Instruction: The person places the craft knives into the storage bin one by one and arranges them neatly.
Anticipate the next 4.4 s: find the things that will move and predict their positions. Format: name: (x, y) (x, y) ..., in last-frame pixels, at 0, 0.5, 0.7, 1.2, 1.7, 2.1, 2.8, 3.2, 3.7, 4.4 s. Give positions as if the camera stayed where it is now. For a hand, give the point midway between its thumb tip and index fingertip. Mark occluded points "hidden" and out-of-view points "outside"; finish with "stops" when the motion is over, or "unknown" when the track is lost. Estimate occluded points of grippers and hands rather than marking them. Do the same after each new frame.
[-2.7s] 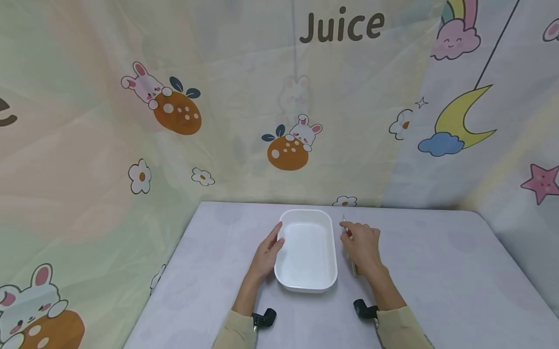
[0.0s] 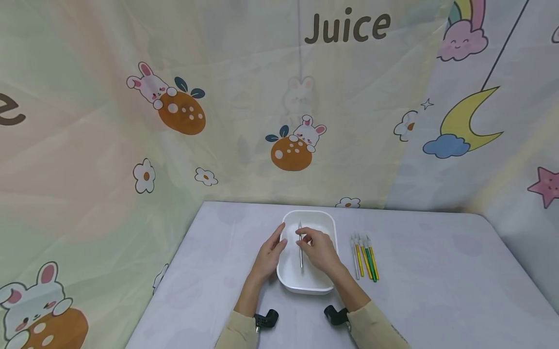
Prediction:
silver craft knife: (300, 247) (299, 248) (298, 251) (299, 257) (299, 258) (298, 258) (295, 258) (289, 259) stops
right hand: (298, 239) (296, 239) (294, 243) (296, 251) (295, 254) (295, 254) (296, 246) (300, 240) (309, 227) (330, 222)

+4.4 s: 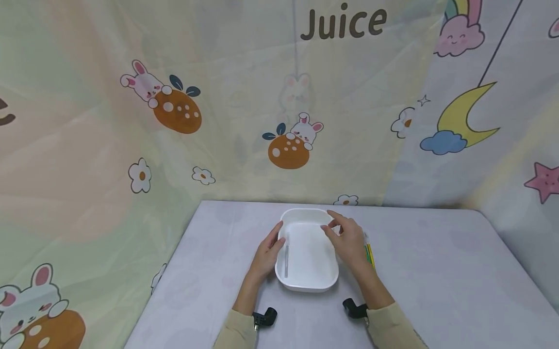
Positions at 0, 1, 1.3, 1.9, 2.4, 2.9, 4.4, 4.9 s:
right hand: (327, 220) (349, 217) (350, 219) (349, 223) (348, 232) (348, 237) (346, 245) (346, 237)

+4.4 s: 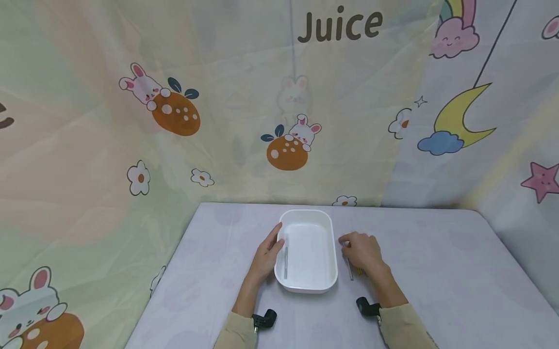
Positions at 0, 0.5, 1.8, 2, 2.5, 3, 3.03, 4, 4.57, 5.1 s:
silver craft knife: (349, 259) (347, 254) (338, 242) (334, 240) (327, 239) (318, 241) (317, 241) (303, 247) (298, 250) (298, 254)
right hand: (345, 246) (344, 238) (336, 222) (334, 221) (325, 221) (315, 224) (314, 224) (300, 230) (296, 234) (295, 240)

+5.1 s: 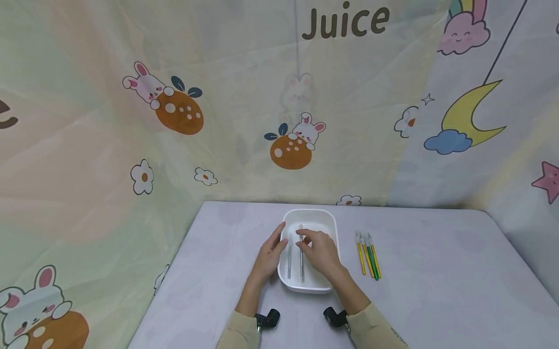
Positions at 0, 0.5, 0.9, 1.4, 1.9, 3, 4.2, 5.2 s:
silver craft knife: (301, 254) (301, 262) (303, 265) (302, 264) (300, 264) (294, 264) stops
right hand: (298, 240) (297, 247) (297, 251) (297, 249) (298, 251) (299, 245) (326, 223) (345, 220)

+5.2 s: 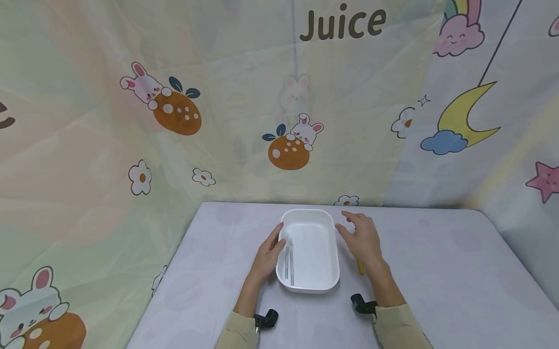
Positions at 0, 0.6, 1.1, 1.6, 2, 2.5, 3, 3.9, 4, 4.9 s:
gold craft knife: (359, 256) (359, 256) (359, 256) (359, 256) (359, 256) (359, 256) (355, 255) (349, 255) (350, 255) (349, 250)
right hand: (343, 220) (348, 221) (350, 224) (353, 233) (353, 235) (352, 237) (350, 240) (347, 249) (348, 248) (347, 239)

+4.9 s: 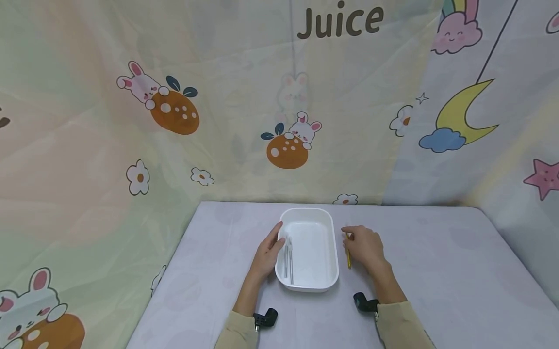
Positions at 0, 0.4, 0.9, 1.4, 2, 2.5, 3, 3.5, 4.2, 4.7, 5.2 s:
gold craft knife: (348, 248) (348, 244) (346, 239) (341, 235) (332, 232) (324, 233) (316, 236) (309, 240) (302, 244) (299, 247) (299, 249)
right hand: (346, 237) (346, 232) (345, 225) (340, 222) (330, 220) (321, 221) (313, 224) (306, 228) (298, 232) (295, 236) (295, 238)

